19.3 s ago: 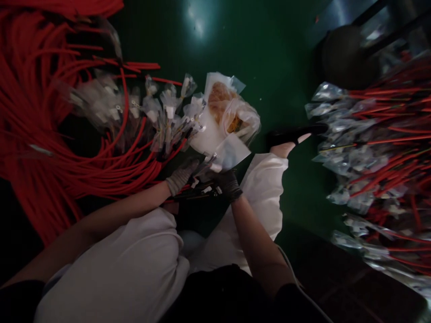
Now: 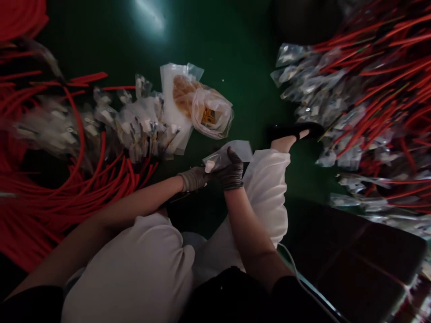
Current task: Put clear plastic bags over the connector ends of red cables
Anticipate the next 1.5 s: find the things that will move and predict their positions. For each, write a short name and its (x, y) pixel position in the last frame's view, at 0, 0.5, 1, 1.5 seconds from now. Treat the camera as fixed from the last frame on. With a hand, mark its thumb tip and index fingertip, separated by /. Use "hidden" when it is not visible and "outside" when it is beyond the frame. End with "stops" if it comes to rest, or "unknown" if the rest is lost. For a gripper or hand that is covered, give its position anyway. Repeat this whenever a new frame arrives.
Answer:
clear plastic bag: (229, 155) (219, 156) (207, 154) (195, 162)
red cable with black wires and white connectors: (191, 189) (185, 188) (183, 188) (180, 189)
left hand: (216, 175)/(211, 177) (180, 155)/(197, 169) (186, 165)/(188, 162) (188, 162)/(191, 164)
right hand: (226, 147)/(219, 151) (193, 166)/(195, 168) (190, 173)/(194, 171) (185, 177)/(182, 167)

